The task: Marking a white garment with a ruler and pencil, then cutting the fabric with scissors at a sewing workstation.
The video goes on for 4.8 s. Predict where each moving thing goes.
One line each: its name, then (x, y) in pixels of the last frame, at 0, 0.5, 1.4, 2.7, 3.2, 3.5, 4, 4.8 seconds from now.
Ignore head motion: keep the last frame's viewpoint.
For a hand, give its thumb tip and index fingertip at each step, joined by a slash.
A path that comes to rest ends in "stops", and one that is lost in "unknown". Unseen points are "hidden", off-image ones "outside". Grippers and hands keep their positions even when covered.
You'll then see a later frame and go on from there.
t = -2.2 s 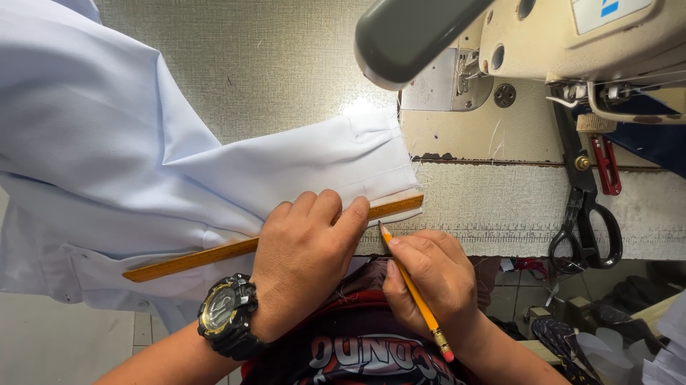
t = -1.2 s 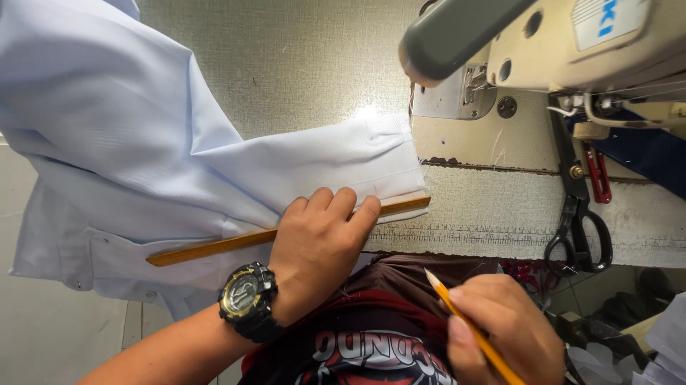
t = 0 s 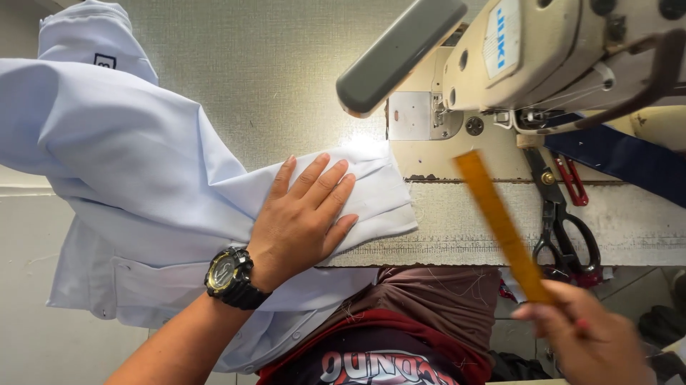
wooden ruler: (506, 233) (371, 243) (364, 234) (352, 241) (351, 242) (357, 244) (356, 241) (372, 243)
yellow pencil with red eraser: (580, 325) (405, 285) (394, 301) (347, 108) (373, 208) (368, 213) (382, 258) (428, 318)
left hand: (355, 215)/(351, 180) (347, 211)/(341, 180) (367, 230)/(342, 179) (367, 232)/(341, 180) (366, 235)/(341, 182) stops
right hand: (538, 305)/(528, 290) (389, 290)/(390, 248) (386, 307)/(391, 269) (347, 131)/(351, 142) (378, 206)/(369, 186) (368, 209)/(359, 193) (389, 254)/(378, 237) (407, 312)/(404, 320)

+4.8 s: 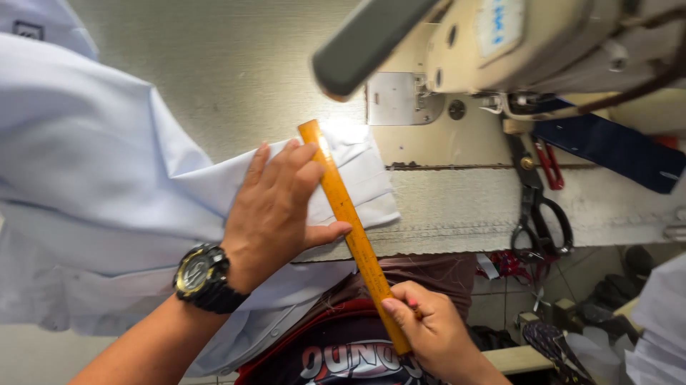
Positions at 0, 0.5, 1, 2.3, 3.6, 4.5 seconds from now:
wooden ruler: (355, 235) (608, 158) (582, 154) stops
yellow pencil with red eraser: (415, 310) (642, 232) (612, 165) stops
black tailor's scissors: (531, 182) (531, 182) (531, 182) (419, 319) (400, 307) (391, 288)
left hand: (346, 230)/(318, 170) (353, 223)/(316, 187) (353, 224)/(320, 168) (355, 222)/(321, 171) (354, 225)/(320, 172) (353, 229)/(321, 178)
right hand: (392, 302)/(388, 310) (626, 227)/(623, 236) (567, 225)/(581, 210) (434, 378)/(423, 333) (390, 372)/(401, 316) (382, 353)/(393, 295)

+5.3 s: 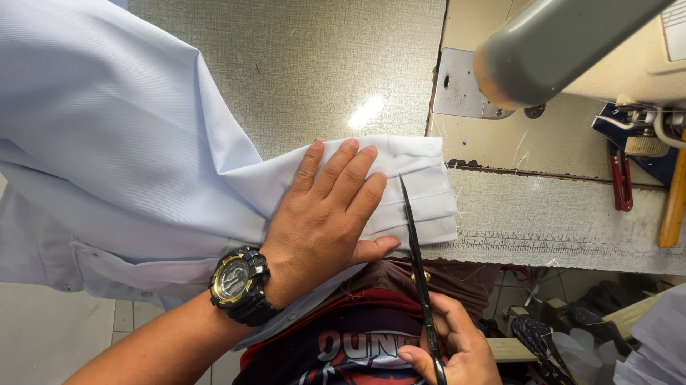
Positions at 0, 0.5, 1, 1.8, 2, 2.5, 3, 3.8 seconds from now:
black tailor's scissors: (422, 287) (423, 288) (423, 286) (419, 267) (418, 265) (419, 260) (421, 256) (541, 282)
left hand: (400, 240)/(379, 180) (398, 246)/(381, 186) (397, 244)/(381, 183) (396, 250)/(382, 186) (394, 250)/(381, 187) (395, 252)/(382, 190) (393, 253)/(380, 191) (391, 208)/(385, 178)
right hand: (400, 350)/(419, 290) (399, 349)/(413, 293) (399, 344)/(413, 305) (397, 330)/(408, 298) (395, 328)/(407, 296) (396, 322)/(406, 287) (399, 320)/(409, 289) (506, 340)/(525, 300)

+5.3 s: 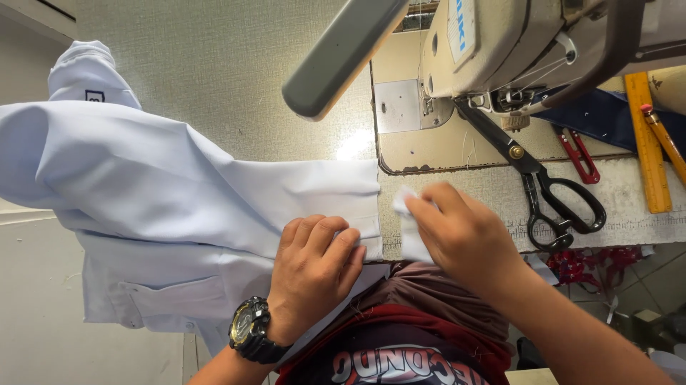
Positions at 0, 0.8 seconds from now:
white fabric offcut: (414, 227) (492, 282)
left hand: (362, 243)/(353, 238) (366, 216)/(365, 179)
right hand: (421, 216)/(412, 199) (548, 231)/(541, 195)

